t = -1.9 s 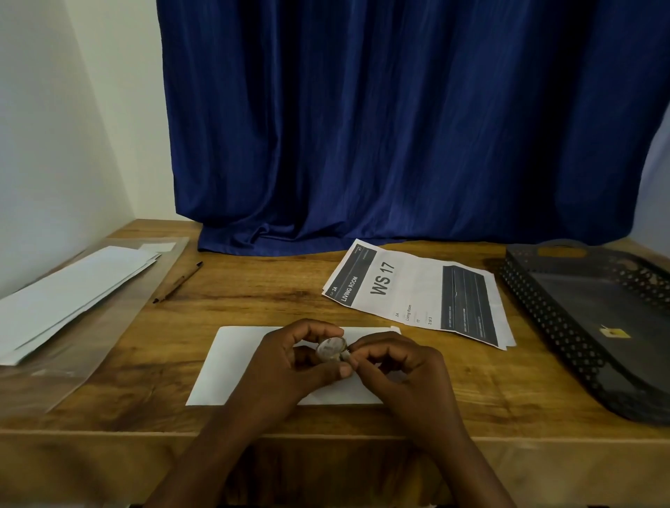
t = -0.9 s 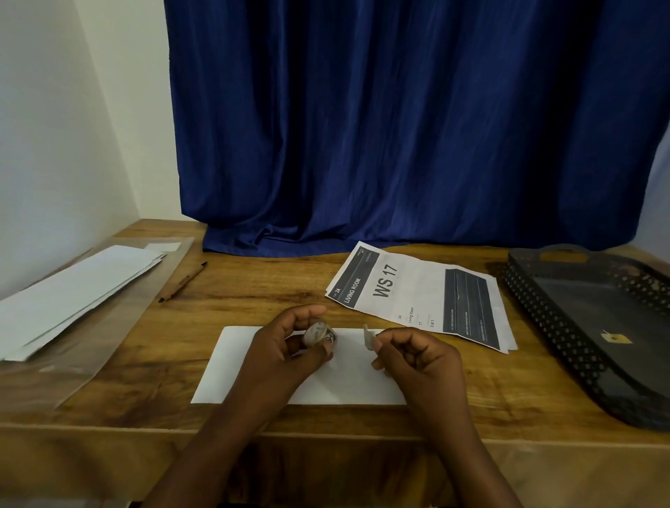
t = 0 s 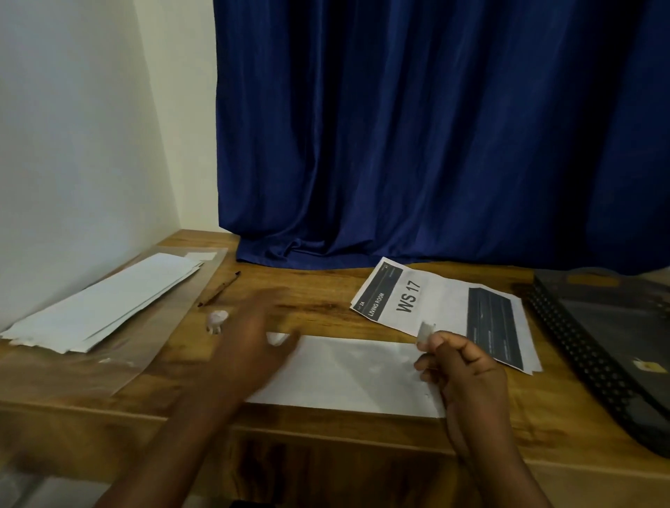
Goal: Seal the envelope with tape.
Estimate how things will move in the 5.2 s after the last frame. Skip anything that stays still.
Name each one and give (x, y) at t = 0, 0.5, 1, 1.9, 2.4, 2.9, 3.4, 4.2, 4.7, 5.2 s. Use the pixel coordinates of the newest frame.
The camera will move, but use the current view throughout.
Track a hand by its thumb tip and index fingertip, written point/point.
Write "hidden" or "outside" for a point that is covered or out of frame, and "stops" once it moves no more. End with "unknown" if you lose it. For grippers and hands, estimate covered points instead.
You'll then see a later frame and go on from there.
small stamp sticker: (425, 334) (402, 335) (387, 349) (390, 355) (390, 356) (389, 356) (389, 357) (402, 360) (429, 357) outside
white envelope: (343, 374) (343, 374) (343, 374) (343, 374) (343, 374) (343, 374) (343, 374) (341, 369) (368, 357) (647, 288)
left hand: (301, 329)/(291, 291) (388, 366)/(376, 316) (390, 370)/(380, 322) (388, 370)/(390, 345) (387, 370)/(391, 349) (388, 372)/(392, 348) (390, 373)/(384, 353) (405, 390)/(384, 319) (414, 388)/(390, 310) (455, 401)/(438, 334)
right hand: (436, 338)/(423, 339) (410, 343)/(405, 339) (393, 360)/(393, 358) (401, 374)/(394, 370) (395, 367)/(387, 333) (403, 371)/(393, 344) (404, 378)/(394, 370) (392, 325)/(386, 328) (408, 343)/(403, 340) outside

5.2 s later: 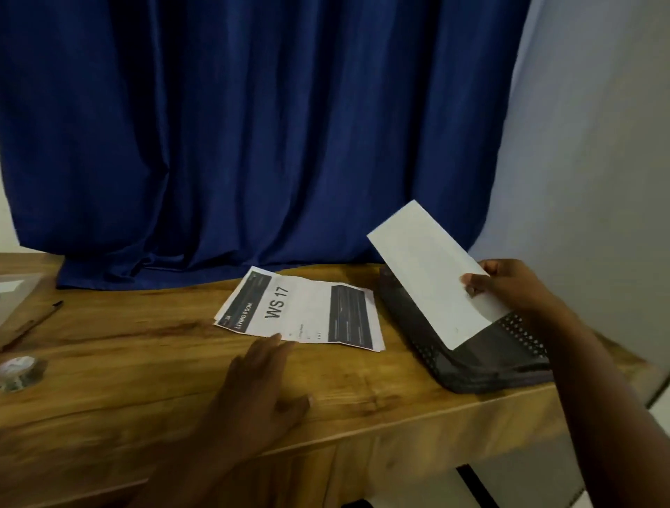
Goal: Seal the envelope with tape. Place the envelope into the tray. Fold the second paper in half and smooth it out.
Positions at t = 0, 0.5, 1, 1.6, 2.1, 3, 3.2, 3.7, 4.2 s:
small stamp sticker: (474, 287) (496, 339) (485, 356) stops
white envelope: (440, 272) (459, 321) (447, 328) stops
paper sheet printed WS 17: (303, 309) (303, 309) (303, 309) (296, 300) (266, 353) (249, 397) stops
left hand: (313, 393)/(298, 335) (312, 399)/(303, 356) (312, 401)/(302, 359) (310, 400)/(301, 359) (246, 375)/(238, 346) (208, 412)/(208, 362) (211, 412)/(208, 362) (270, 381)/(270, 342) (201, 374)/(188, 331)
right hand: (464, 277)/(464, 285) (487, 328)/(501, 320) (344, 322)/(342, 304) (314, 320)/(320, 323) (305, 385)/(297, 386) (215, 392)/(232, 349) (245, 385)/(257, 343) (263, 378)/(260, 343) (261, 378)/(262, 341)

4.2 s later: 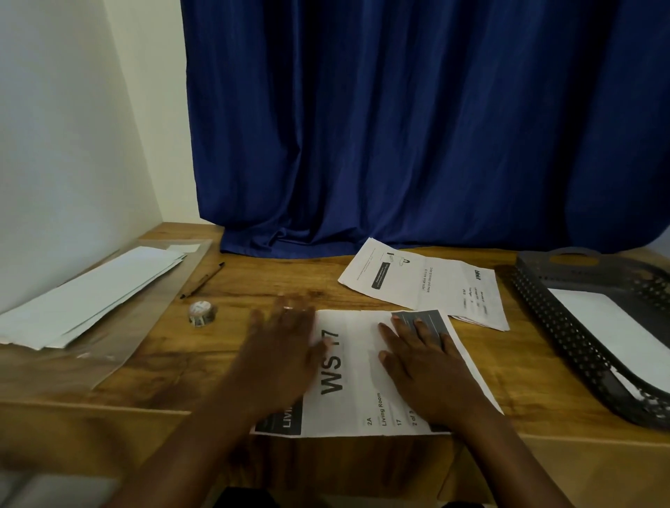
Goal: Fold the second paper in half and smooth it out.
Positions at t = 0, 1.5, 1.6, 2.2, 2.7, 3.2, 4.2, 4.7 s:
paper sheet printed WS 17: (366, 368) (364, 381) (363, 369) (349, 342) (354, 353) (351, 352) (355, 356) (358, 384)
left hand: (329, 338)/(317, 298) (264, 321)/(289, 319) (232, 297)/(273, 314) (288, 358)/(293, 328) (302, 334)/(264, 283) (350, 358)/(350, 313) (340, 370)/(322, 316) (329, 437)/(343, 391)
right hand: (382, 353)/(382, 317) (363, 442)/(334, 400) (381, 412)/(353, 384) (419, 351)/(406, 339) (432, 337)/(446, 308) (353, 338)/(353, 301) (368, 383)/(375, 328) (391, 449)/(381, 379)

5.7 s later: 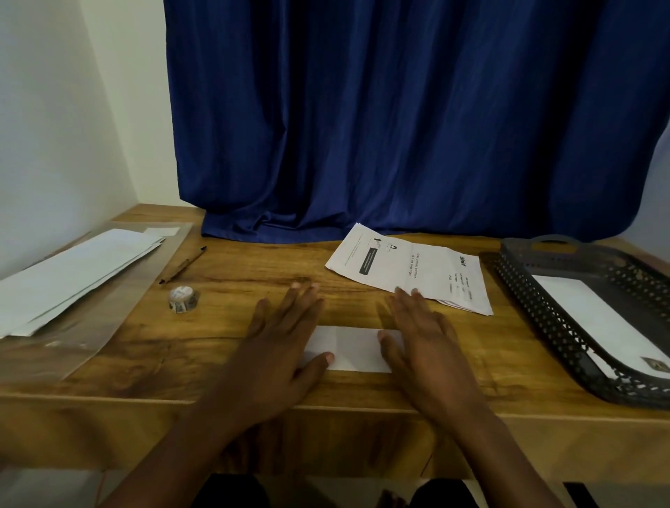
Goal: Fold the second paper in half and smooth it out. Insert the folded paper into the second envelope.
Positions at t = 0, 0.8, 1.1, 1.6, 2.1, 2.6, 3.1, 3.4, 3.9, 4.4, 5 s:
paper sheet printed WS 17: (351, 349) (341, 349) (340, 351) (365, 388) (343, 310) (341, 322) (340, 325) (342, 323) (345, 322) (367, 351) (415, 355)
white envelope: (70, 274) (70, 274) (70, 274) (70, 274) (70, 274) (70, 274) (58, 270) (68, 268) (71, 127) (295, 251) (332, 295)
left hand: (333, 355)/(324, 292) (306, 361)/(297, 313) (303, 359)/(295, 314) (283, 344)/(279, 311) (283, 345)/(282, 311) (162, 241)/(171, 241) (103, 274)/(84, 267) (71, 251)/(63, 268) outside (263, 269)/(273, 268) (365, 356)/(368, 273)
right hand: (378, 331)/(388, 289) (369, 369)/(387, 312) (328, 406)/(344, 327) (384, 400)/(362, 378) (341, 286)/(343, 293) (339, 301)/(343, 306) (337, 303)/(341, 306) (337, 301)/(343, 309) (342, 296)/(345, 266) (353, 295)/(346, 311) (391, 306)/(395, 328)

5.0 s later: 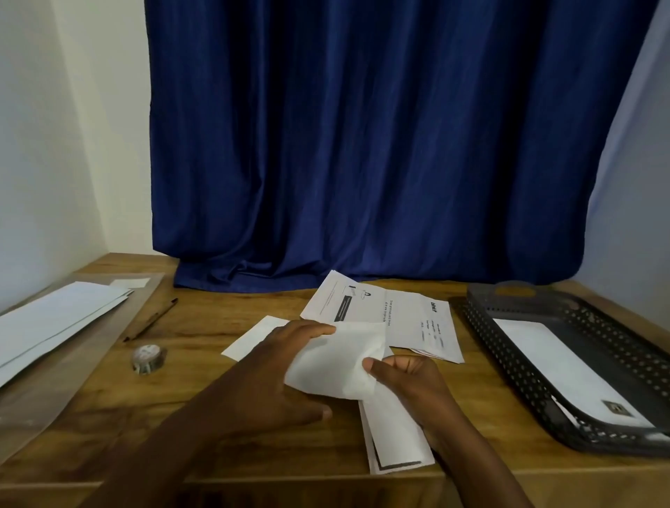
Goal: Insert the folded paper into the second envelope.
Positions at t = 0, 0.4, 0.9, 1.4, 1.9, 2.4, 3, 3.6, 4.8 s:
paper sheet printed WS 17: (389, 412) (390, 411) (382, 409) (391, 420) (385, 412) (388, 414) (382, 391) (436, 383) (407, 375)
white envelope: (304, 354) (304, 351) (299, 349) (307, 355) (301, 357) (305, 355) (294, 352) (277, 342) (288, 346)
left hand: (338, 418)/(340, 329) (362, 404)/(380, 314) (361, 406)/(367, 310) (370, 414)/(384, 319) (367, 410)/(375, 314) (372, 417)/(386, 321) (366, 403)/(372, 312) (360, 382)/(356, 295) (360, 392)/(371, 313)
right hand: (364, 361)/(369, 383) (367, 357)/(366, 378) (375, 357)/(362, 368) (364, 364)/(363, 380) (376, 364)/(363, 371) (363, 365)/(360, 382) (366, 353)/(364, 368) (423, 380)/(414, 350) (378, 364)/(386, 343)

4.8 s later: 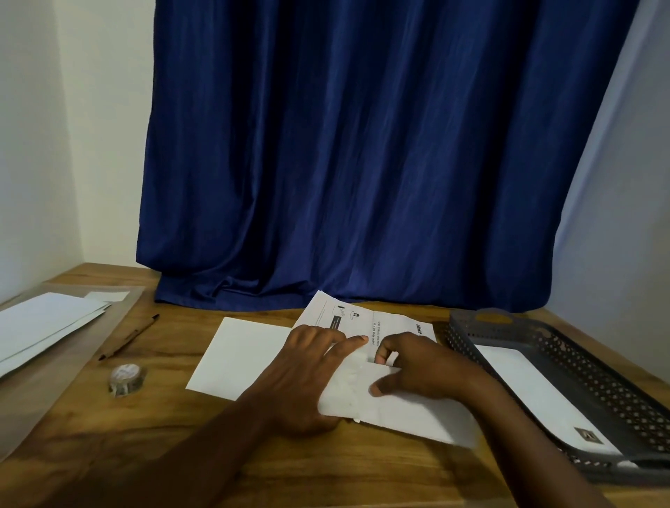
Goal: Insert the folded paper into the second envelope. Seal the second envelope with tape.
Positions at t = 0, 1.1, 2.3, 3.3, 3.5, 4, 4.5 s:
small roll of stamp tape: (127, 379) (127, 379) (127, 379) (127, 379) (127, 379) (127, 379) (190, 384)
white envelope: (283, 369) (274, 362) (279, 393) (289, 464) (295, 482) (296, 422) (295, 423)
left hand: (349, 417)/(362, 336) (349, 407)/(352, 324) (363, 422)/(366, 340) outside/(260, 479) outside/(234, 498) (238, 406)/(209, 339) (192, 375)/(163, 320)
right hand: (367, 389)/(375, 366) (355, 374)/(356, 390) (395, 380)/(390, 379) outside/(327, 460) (378, 502)/(366, 483) (345, 404)/(375, 360) (355, 395)/(377, 361)

